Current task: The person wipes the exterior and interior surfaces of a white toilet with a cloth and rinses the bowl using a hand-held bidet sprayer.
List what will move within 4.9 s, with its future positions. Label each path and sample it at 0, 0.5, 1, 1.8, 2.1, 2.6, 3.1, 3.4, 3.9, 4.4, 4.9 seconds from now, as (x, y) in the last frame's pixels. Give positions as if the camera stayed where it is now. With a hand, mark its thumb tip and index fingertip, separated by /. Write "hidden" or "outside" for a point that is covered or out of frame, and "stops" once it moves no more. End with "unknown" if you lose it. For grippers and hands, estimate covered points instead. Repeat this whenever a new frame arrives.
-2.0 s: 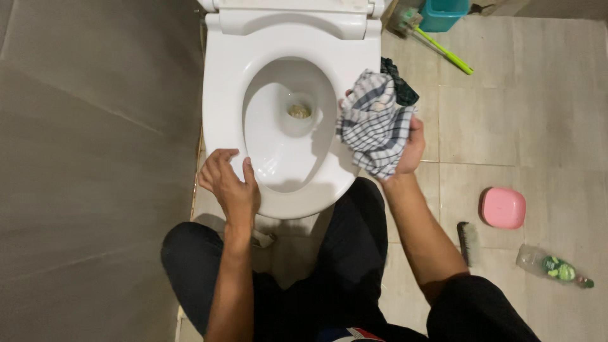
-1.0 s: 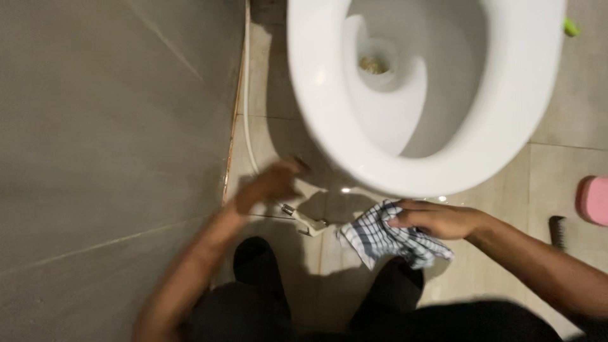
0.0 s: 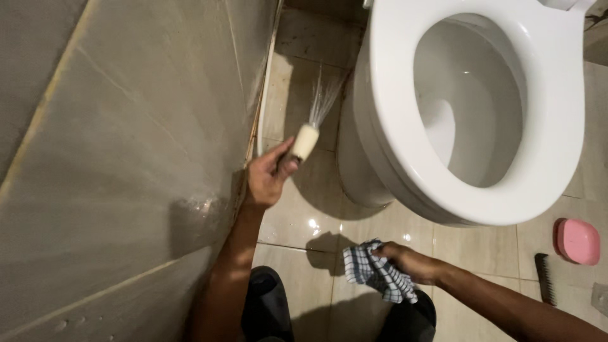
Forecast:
white and navy checked cloth: (378, 272) (374, 270) (372, 273) (373, 276) (380, 262) (353, 215) (317, 197) (314, 43) outside (374, 73) outside
cream hand-held bidet sprayer: (301, 149) (310, 97) (310, 105) (331, 174) (326, 217) (318, 229) stops
left hand: (294, 164)/(294, 139) (301, 125)/(306, 91) (302, 132)/(300, 100) (330, 189)/(332, 169) (335, 230)/(334, 212) (325, 212)/(340, 199) (304, 181)/(306, 176) (324, 62)/(320, 46) (378, 4)/outside (366, 88)/(385, 58) outside
right hand: (377, 247)/(371, 256) (371, 249)/(366, 259) (370, 250)/(368, 260) (370, 256)/(369, 262) (389, 236)/(370, 247) (378, 197)/(352, 201) (365, 218)/(357, 201) (421, 284)/(396, 264) (472, 152)/(489, 111) (476, 141)/(486, 108) (469, 142)/(485, 111)

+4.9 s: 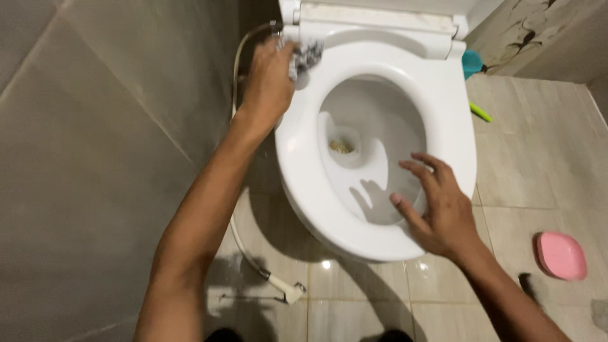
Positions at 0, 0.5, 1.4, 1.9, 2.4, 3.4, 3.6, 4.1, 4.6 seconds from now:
white and navy checked cloth: (302, 57) outside (309, 34) (260, 39) (272, 53) (302, 90) (324, 165) (288, 130) (358, 244)
left hand: (282, 68)/(299, 38) outside (300, 41)/(304, 17) (263, 27)/(267, 31) unknown
right hand: (395, 197)/(406, 164) (390, 195)/(402, 165) (399, 196)/(404, 176) (409, 188)/(414, 173) (416, 191)/(421, 181) (426, 182)/(433, 177) (428, 184)/(435, 179) (425, 180)/(434, 178) (429, 187)/(433, 183)

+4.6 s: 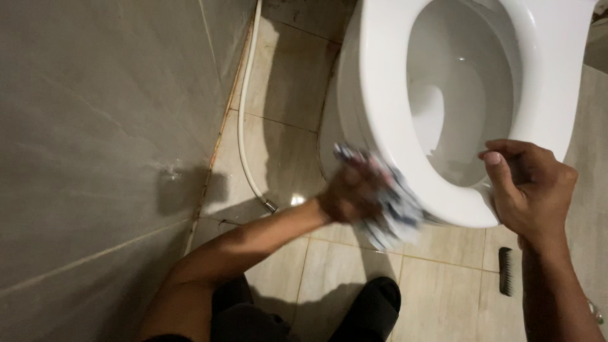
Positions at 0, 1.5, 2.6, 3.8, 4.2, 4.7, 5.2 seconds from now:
white and navy checked cloth: (389, 201) (326, 62) (316, 149) (414, 227) (480, 243) (465, 223) (532, 200)
left hand: (385, 194)/(388, 172) (338, 70)/(336, 61) (333, 150)/(335, 144) (394, 209)/(422, 215) (455, 215)/(480, 221) (392, 321)/(412, 264) outside/(443, 313)
right hand: (492, 152)/(495, 149) (484, 153)/(488, 154) (485, 151)/(488, 154) (549, 194)/(532, 168) (454, 263)/(498, 232) (465, 210)/(477, 199) (564, 188)/(568, 176)

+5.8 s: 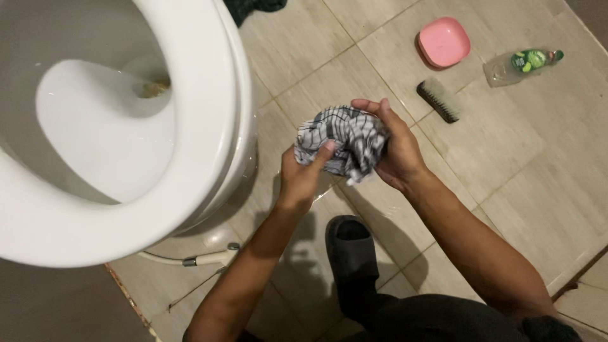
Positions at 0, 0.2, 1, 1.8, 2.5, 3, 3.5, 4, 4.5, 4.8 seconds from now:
white and navy checked cloth: (342, 143) (340, 148) (336, 164) (373, 126) (381, 143) (375, 104) (355, 135) (361, 129) (360, 127) (368, 128)
left hand: (332, 149)/(331, 135) (314, 158)/(320, 135) (319, 151)/(317, 144) (329, 124)/(321, 105) (338, 133)/(336, 113) (337, 125)/(332, 108) (313, 158)/(312, 146) (326, 135)/(325, 121) (326, 141)/(313, 130) (348, 131)/(339, 126)
right hand: (383, 105)/(354, 106) (366, 145)/(363, 112) (356, 167)/(360, 133) (416, 108)/(423, 89) (420, 125)/(422, 120) (406, 137)/(415, 122) (407, 167)/(406, 159) (405, 138)/(418, 129) (344, 158)/(350, 129) (342, 137)/(348, 128)

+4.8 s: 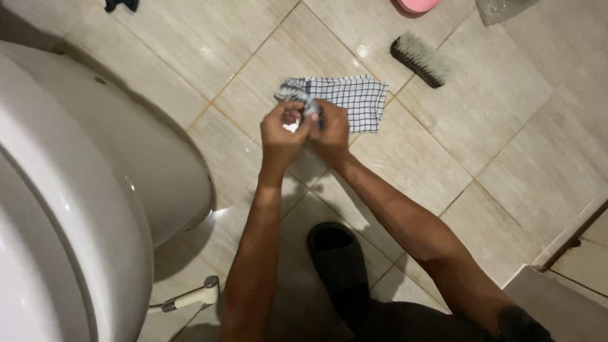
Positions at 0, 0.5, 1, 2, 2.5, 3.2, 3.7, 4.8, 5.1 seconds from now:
white and navy checked cloth: (337, 103) (360, 99) (365, 105) (315, 185) (304, 201) (306, 158) (314, 134) (317, 137) (306, 136)
left hand: (312, 115)/(300, 109) (333, 129)/(321, 121) (356, 114)/(349, 105) (268, 180)/(279, 180) (297, 199)/(290, 193) (331, 186)/(325, 169) (307, 125)/(306, 124) (321, 116)/(311, 113) (303, 151)/(296, 127)
right hand: (310, 118)/(315, 105) (388, 117)/(381, 123) (386, 107)/(407, 90) (332, 182)/(325, 175) (317, 233)/(294, 206) (314, 145)/(305, 133) (312, 155)/(319, 151) (308, 164)/(317, 154) (307, 155)/(311, 140)

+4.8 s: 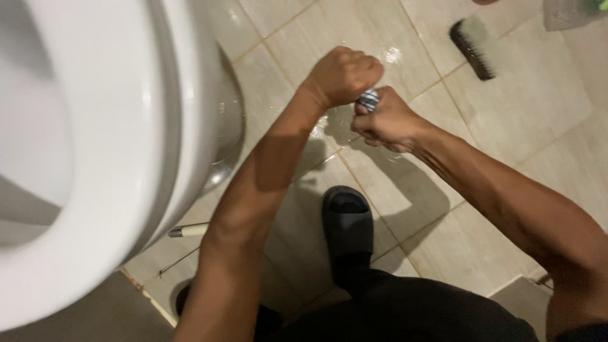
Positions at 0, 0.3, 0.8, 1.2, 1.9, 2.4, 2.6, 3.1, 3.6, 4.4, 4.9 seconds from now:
white and navy checked cloth: (369, 99) (359, 93) (331, 118) (317, 120) (264, 106) outside outside outside outside outside outside
left hand: (378, 79)/(369, 73) (353, 108)/(354, 80) (333, 104)/(325, 100) (334, 122)/(314, 99) (205, 125)/(197, 91) outside outside outside outside outside outside
right hand: (352, 124)/(365, 115) (355, 114)/(361, 100) (345, 117)/(346, 98) (338, 121)/(341, 106) outside (68, 1)/outside (97, 12)/outside outside outside outside outside

